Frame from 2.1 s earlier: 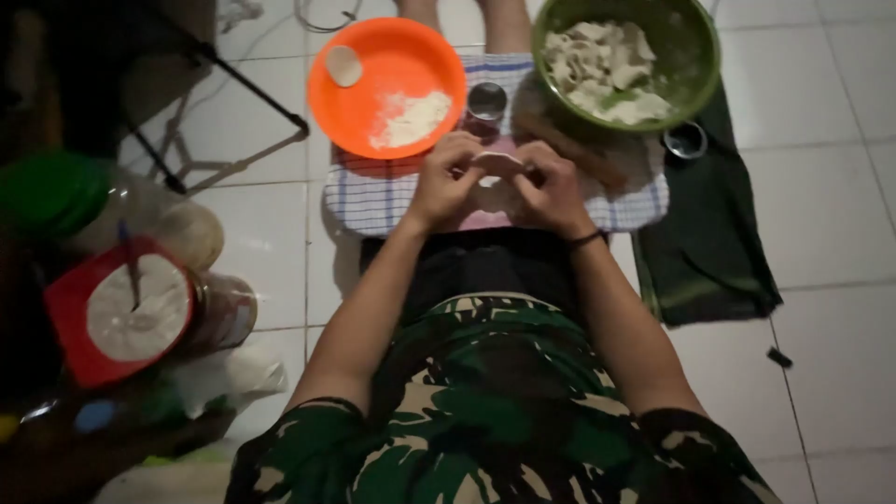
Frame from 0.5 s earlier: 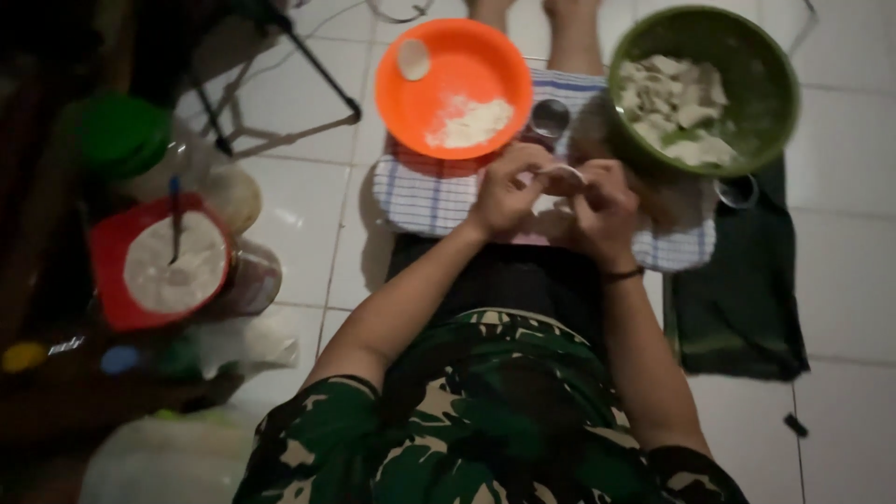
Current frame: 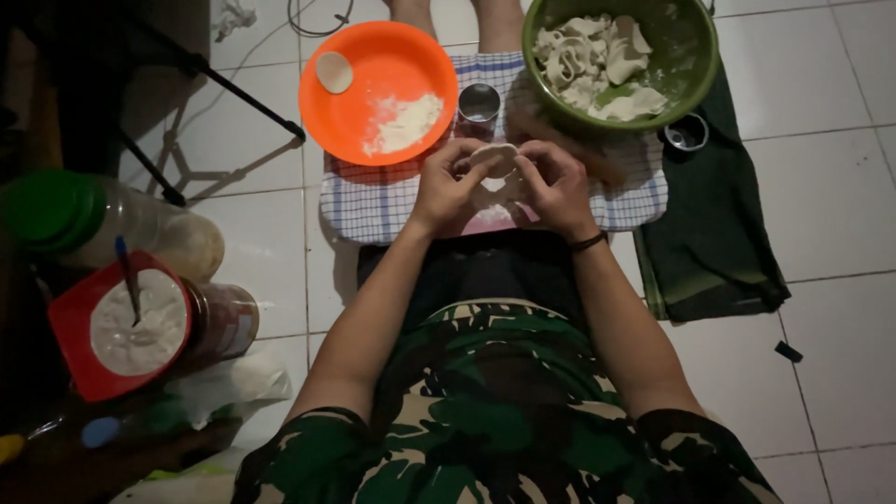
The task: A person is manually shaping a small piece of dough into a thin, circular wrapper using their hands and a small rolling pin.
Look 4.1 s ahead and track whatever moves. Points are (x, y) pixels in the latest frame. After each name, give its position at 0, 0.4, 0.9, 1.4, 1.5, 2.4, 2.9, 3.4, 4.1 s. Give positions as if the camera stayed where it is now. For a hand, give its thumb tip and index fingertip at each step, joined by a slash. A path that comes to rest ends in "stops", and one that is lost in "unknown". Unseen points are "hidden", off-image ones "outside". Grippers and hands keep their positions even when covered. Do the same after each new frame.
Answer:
left hand: (496, 157)/(490, 145) (493, 161)/(491, 156) (497, 159)/(494, 158) (492, 160)/(491, 160) (491, 161)/(489, 159) (495, 165)/(489, 151) (480, 150)/(477, 145) (486, 154)/(478, 141) (485, 163)/(485, 156)
right hand: (517, 157)/(517, 153) (509, 177)/(508, 172) (506, 166)/(507, 166) (498, 177)/(502, 165) (505, 173)/(503, 160) (510, 175)/(507, 169) (500, 170)/(506, 161) (494, 178)/(499, 169) (505, 178)/(505, 173)

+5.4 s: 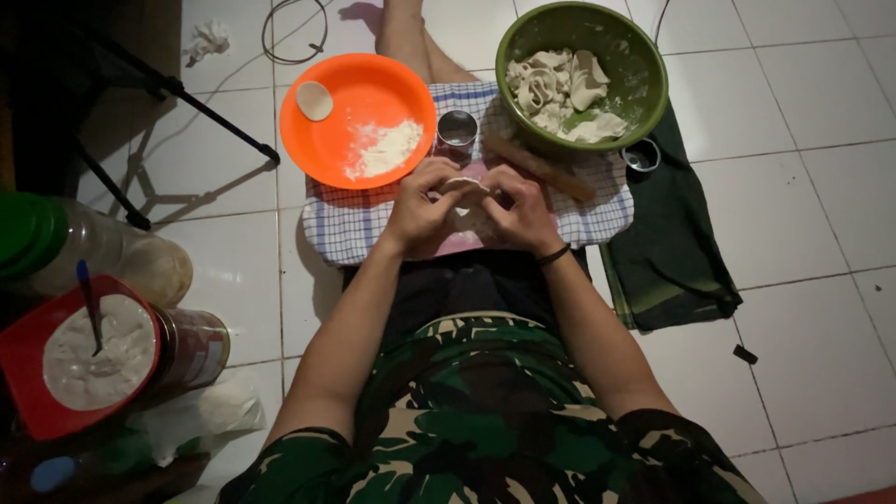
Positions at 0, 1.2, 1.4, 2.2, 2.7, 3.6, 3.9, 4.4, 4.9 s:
small round dough wrapper: (465, 190) (484, 179) (486, 180) (480, 177) (473, 179) (479, 183) (467, 182) (482, 185) (469, 187)
left hand: (468, 191)/(465, 183) (456, 181)/(472, 169) (479, 186)/(476, 166) (472, 187)/(469, 175) (467, 184)/(468, 175) (470, 183)/(476, 162) (458, 176)/(461, 159) (472, 193)/(477, 169) (471, 187)/(466, 174)
right hand: (483, 196)/(480, 192) (487, 178)/(493, 157) (485, 179)/(494, 155) (484, 182)/(484, 160) (474, 187)/(478, 166) (481, 189)/(479, 173) (463, 208)/(466, 153) (480, 193)/(483, 172) (472, 199)/(472, 180)

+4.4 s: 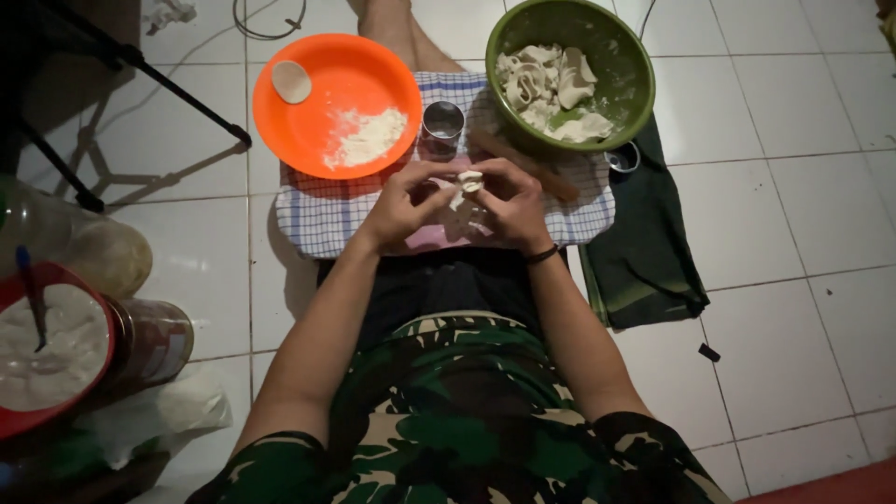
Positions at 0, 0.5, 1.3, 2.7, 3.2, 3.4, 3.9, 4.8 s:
small round dough wrapper: (469, 182) (456, 183) (449, 189) (461, 187) (456, 179) (458, 181) stops
left hand: (460, 190)/(466, 165) (458, 184)/(453, 169) (450, 178)/(453, 176) (464, 198)/(455, 187) (457, 185)/(453, 177) (458, 184)/(455, 166) (457, 184)/(452, 178) (466, 192)/(461, 180)
right hand: (466, 189)/(470, 168) (459, 195)/(460, 176) (450, 200)/(456, 180) (470, 183)/(470, 186) (462, 187)/(462, 180) (462, 189)/(467, 189) (454, 194)/(460, 181) (461, 189)/(470, 192)

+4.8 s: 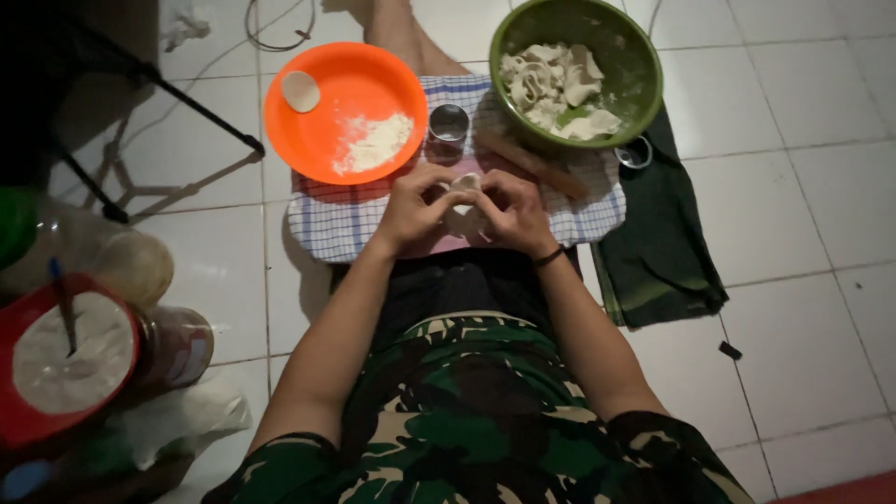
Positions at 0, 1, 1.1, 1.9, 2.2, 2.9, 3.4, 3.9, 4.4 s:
left hand: (469, 194)/(464, 182) (441, 186)/(447, 182) (443, 179)/(445, 178) (448, 178)/(447, 175) (445, 176)/(445, 168) (441, 181)/(440, 178) (460, 186)/(454, 166) (453, 177)/(449, 160) (462, 187)/(461, 180)
right hand: (464, 191)/(473, 194) (455, 203)/(458, 199) (452, 206)/(455, 196) (464, 195)/(466, 192) (456, 198)/(459, 184) (453, 200)/(457, 185) (467, 188)/(465, 183) (469, 189)/(467, 178) (468, 195)/(469, 184)

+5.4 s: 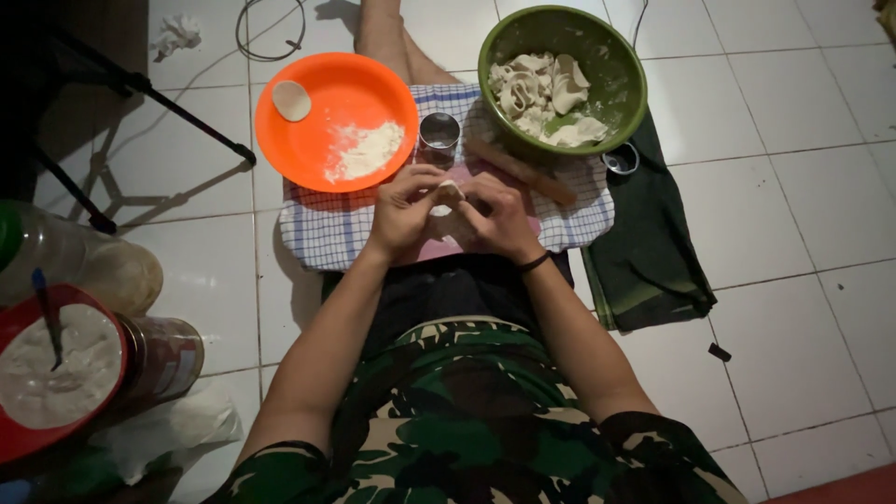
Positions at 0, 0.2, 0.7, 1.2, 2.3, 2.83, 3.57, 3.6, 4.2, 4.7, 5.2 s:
left hand: (449, 188)/(448, 176) (453, 187)/(451, 156) (451, 190)/(449, 180) (450, 196)/(447, 191) (451, 192)/(447, 187) (455, 198)/(454, 186) (457, 193)/(457, 172) (459, 193)/(456, 171) (455, 194)/(452, 188) (439, 178)/(442, 186) (459, 195)/(456, 181)

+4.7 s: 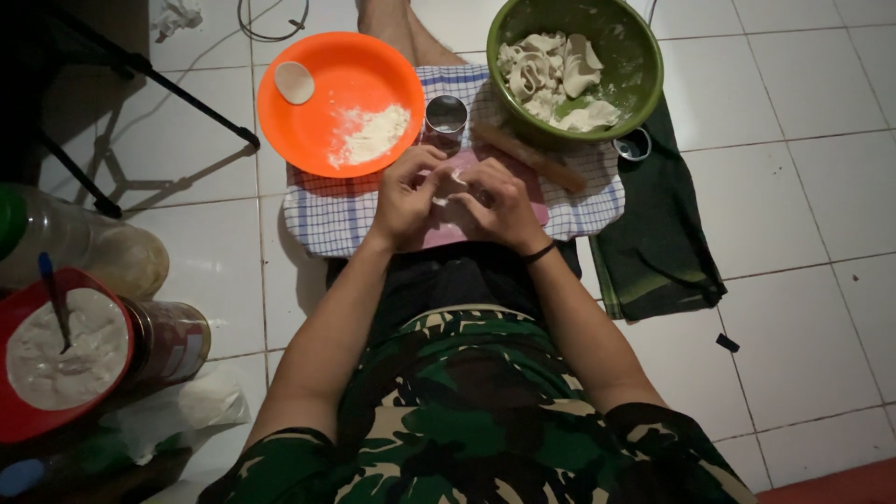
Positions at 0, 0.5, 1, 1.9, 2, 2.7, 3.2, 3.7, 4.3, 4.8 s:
left hand: (445, 164)/(447, 172) (465, 182)/(462, 166) (459, 181)/(451, 160) (462, 182)/(458, 156) (456, 175)/(453, 168) (466, 181)/(459, 165) (456, 173)/(451, 168) (459, 176)/(451, 177) (467, 184)/(459, 177) (465, 183)/(458, 161)
right hand: (455, 193)/(457, 184) (471, 179)/(468, 172) (468, 176)/(466, 171) (467, 184)/(468, 179) (466, 187)/(463, 180) (480, 179)/(473, 170) (472, 183)/(467, 173) stops

